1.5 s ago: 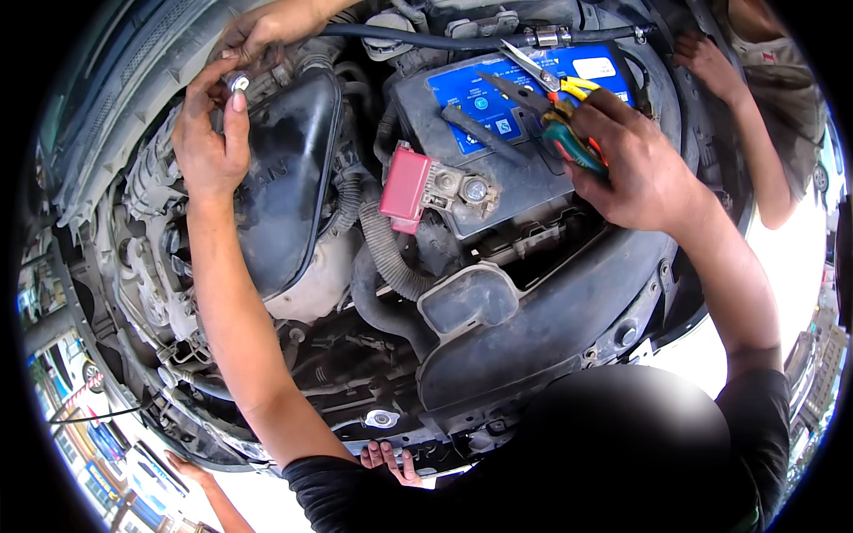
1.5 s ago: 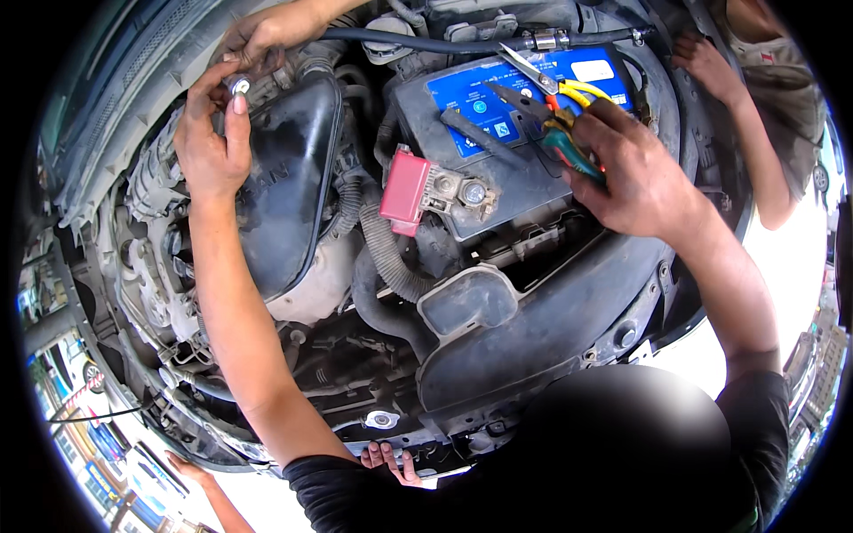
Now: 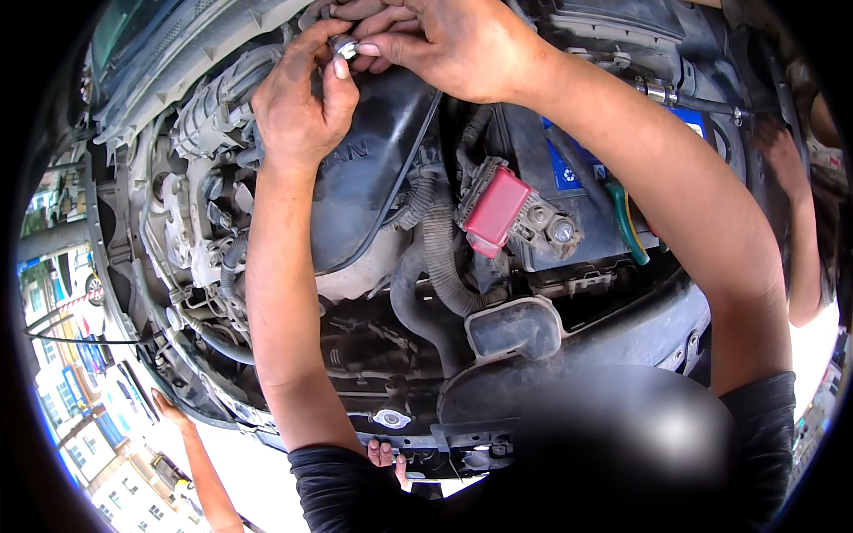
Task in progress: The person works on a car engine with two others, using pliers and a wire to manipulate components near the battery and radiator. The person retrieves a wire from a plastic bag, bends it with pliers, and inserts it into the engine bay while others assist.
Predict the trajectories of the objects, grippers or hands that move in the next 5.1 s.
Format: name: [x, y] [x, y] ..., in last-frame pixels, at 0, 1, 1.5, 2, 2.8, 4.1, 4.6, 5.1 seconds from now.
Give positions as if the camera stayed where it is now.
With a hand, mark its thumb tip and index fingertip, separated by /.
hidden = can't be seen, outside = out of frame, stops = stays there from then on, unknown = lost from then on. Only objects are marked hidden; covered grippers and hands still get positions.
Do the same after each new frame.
hose end with metal connector: [344, 47] [340, 42] [337, 44] [332, 47] [348, 47] [366, 72] stops
left hand: [342, 54]/[337, 26] [342, 42]/[333, 27] [340, 43]/[332, 29] [330, 45]/[329, 30] [337, 51]/[350, 28] [571, 474]/[579, 456] [598, 447]/[601, 430] [605, 437]/[605, 423]
right hand: [370, 48]/[353, 18] [353, 48]/[350, 26] [350, 45]/[347, 22] [348, 47]/[352, 25] [385, 61]/[365, 25] [659, 468]/[651, 456] [695, 443]/[688, 436] [694, 387]/[689, 397]

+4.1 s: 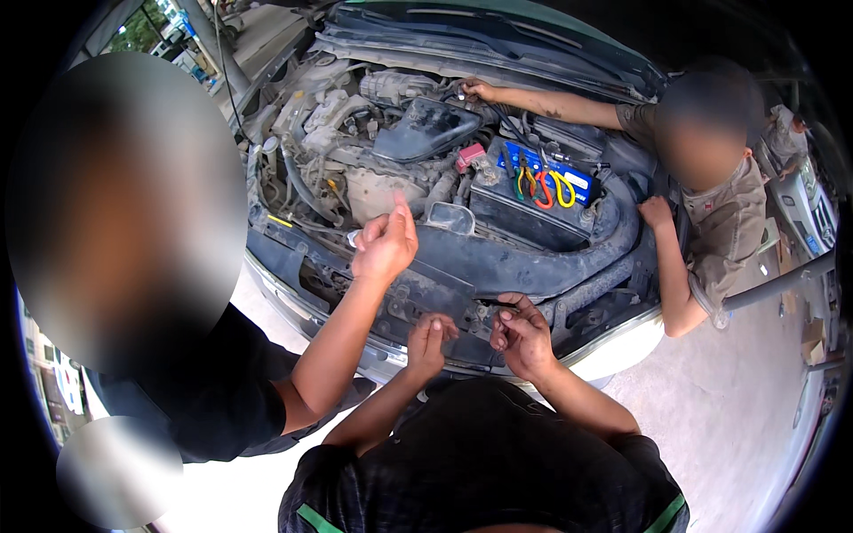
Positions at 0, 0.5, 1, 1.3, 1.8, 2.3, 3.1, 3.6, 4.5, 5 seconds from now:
green and yellow needle-nose pliers: [524, 175] [524, 175] [524, 175] [524, 175] [524, 175] [524, 175] [524, 175] [524, 175] [524, 175] [439, 175]
left hand: [438, 321]/[449, 322] [465, 330]/[472, 329] [473, 332]/[477, 329] [475, 335]/[480, 332] [484, 347]/[488, 342] [456, 420]/[465, 418] [618, 405]/[616, 411] [644, 373]/[635, 377] [513, 188]/[490, 199] [497, 182]/[477, 188]
right hand: [506, 315]/[501, 300] [532, 277]/[526, 270] [531, 239]/[530, 250] [552, 284]/[547, 302] [555, 290]/[546, 305] [582, 359]/[575, 373] [644, 461]/[641, 465] [695, 477]/[691, 480] [716, 412]/[713, 417] [702, 423]/[698, 428]

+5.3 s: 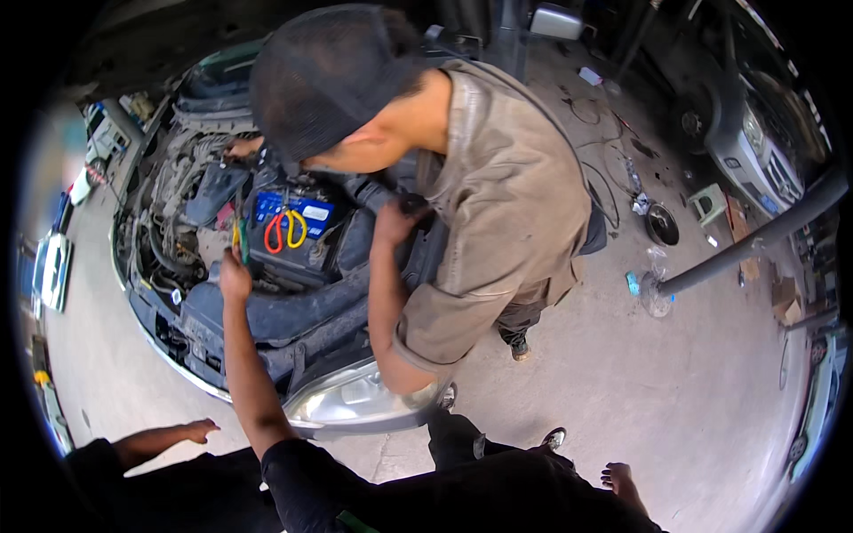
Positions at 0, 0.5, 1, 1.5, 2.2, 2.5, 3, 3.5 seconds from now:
green and yellow needle-nose pliers: [240, 236] [552, 345] [745, 386] [718, 464] [791, 343] [783, 343] [800, 288] [797, 267]
left hand: [241, 249]/[241, 255] [512, 376]/[508, 366] [735, 397]/[732, 391] [766, 363]/[762, 360] [751, 309]/[751, 310] [782, 276]/[781, 276] [778, 259]/[777, 260] [787, 226]/[786, 226]
right hand: [611, 465]/[607, 467] [656, 407]/[651, 407] [745, 388]/[739, 384] [718, 465]/[715, 469] [790, 343]/[789, 345] [782, 342]/[783, 342] [799, 289]/[799, 290] [797, 265]/[797, 266]

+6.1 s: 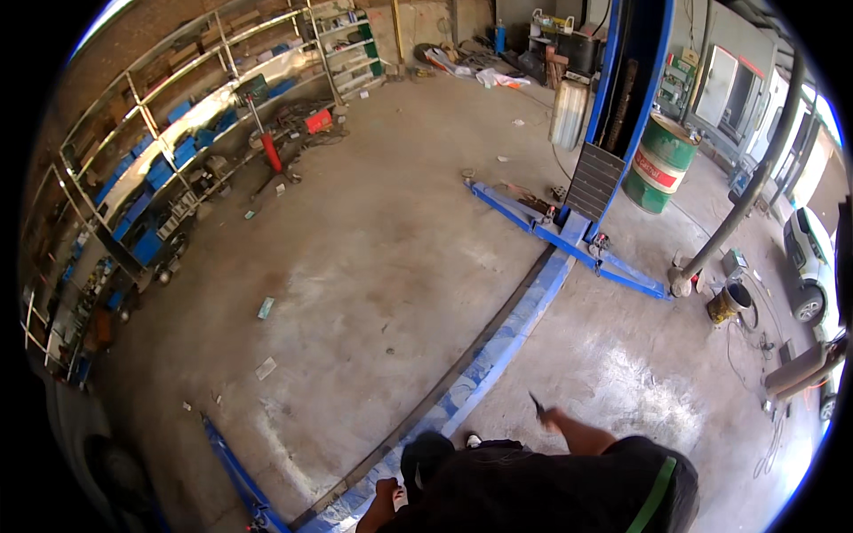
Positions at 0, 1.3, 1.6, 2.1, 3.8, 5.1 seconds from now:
green and yellow needle-nose pliers: [538, 408] [430, 112] [430, 121] [437, 112] [475, 60] [477, 46]
left hand: [402, 475]/[399, 476] [373, 99]/[374, 102] [387, 80]/[386, 84] [389, 97]/[388, 99] [445, 51]/[445, 53] [434, 49]/[434, 51]
right hand: [533, 419]/[533, 421] [427, 115]/[428, 119] [424, 122]/[426, 125] [435, 112]/[437, 115] [473, 60]/[474, 61] [475, 46]/[477, 47]

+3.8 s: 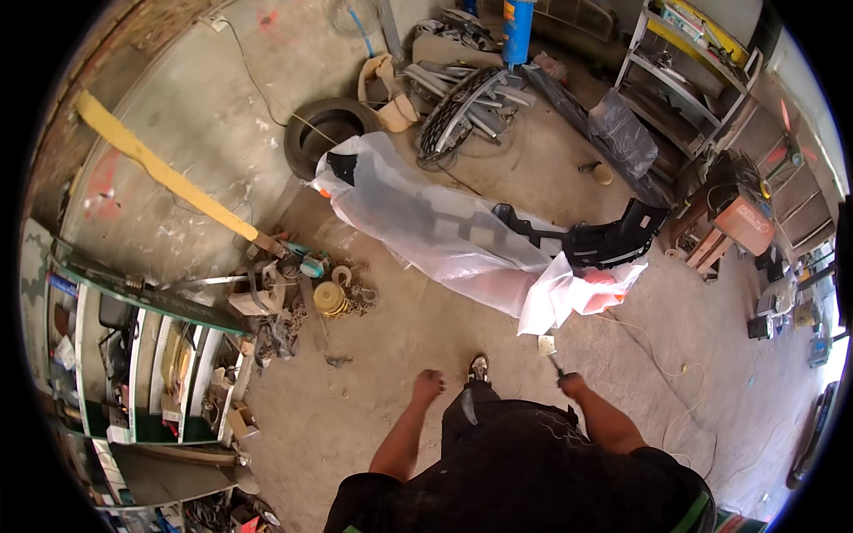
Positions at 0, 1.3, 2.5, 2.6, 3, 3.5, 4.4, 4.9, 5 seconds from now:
green and yellow needle-nose pliers: [560, 373] [552, 218] [586, 187] [582, 189] [574, 182] [577, 182] [499, 93] [456, 71] [448, 76]
thin piece of wire: hidden hidden hidden hidden hidden [499, 183] [492, 111] [465, 97] [463, 102]
left hand: [436, 374]/[436, 375] [372, 289]/[375, 293] [494, 201]/[491, 201] [495, 201]/[494, 203] [498, 204]/[497, 206] [499, 184]/[497, 182] [479, 128]/[482, 133] [451, 137]/[460, 143] [458, 148]/[467, 153]
right hand: [555, 378]/[557, 381] [546, 223]/[554, 229] [584, 190]/[584, 191] [580, 191]/[581, 192] [571, 183]/[574, 185] [575, 185]/[577, 185] [500, 96]/[498, 99] [461, 75]/[464, 77] [453, 81]/[454, 83]

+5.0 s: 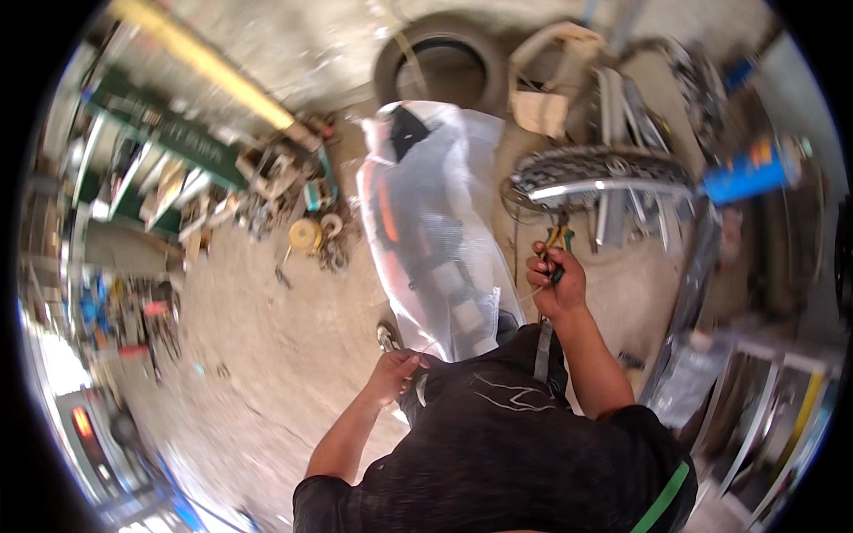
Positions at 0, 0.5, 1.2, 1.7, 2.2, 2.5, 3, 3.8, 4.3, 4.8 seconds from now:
green and yellow needle-nose pliers: [558, 235] [288, 242] [135, 321] [119, 333] [122, 398] [127, 416] [128, 446] [141, 481] [154, 505] [165, 524]
thin piece of wire: [513, 304] [290, 388] [160, 369] [137, 370] [139, 415] [143, 434] [140, 456] [148, 487] [156, 513] [168, 529]
left hand: [419, 357]/[424, 369] [300, 399]/[304, 396] [170, 380]/[179, 381] [147, 385]/[154, 386] [148, 422]/[152, 421] [149, 438]/[152, 436] [145, 459]/[147, 456] [147, 487]/[147, 485] [156, 514]/[155, 513] [167, 531]/[166, 530]
right hand: [553, 250]/[549, 255] [283, 256]/[286, 254] [138, 338]/[145, 340] [121, 346]/[126, 348] [125, 402]/[128, 404] [130, 422]/[134, 423] [133, 452]/[135, 453] [143, 483]/[142, 482] [154, 505]/[154, 505] [165, 523]/[165, 524]

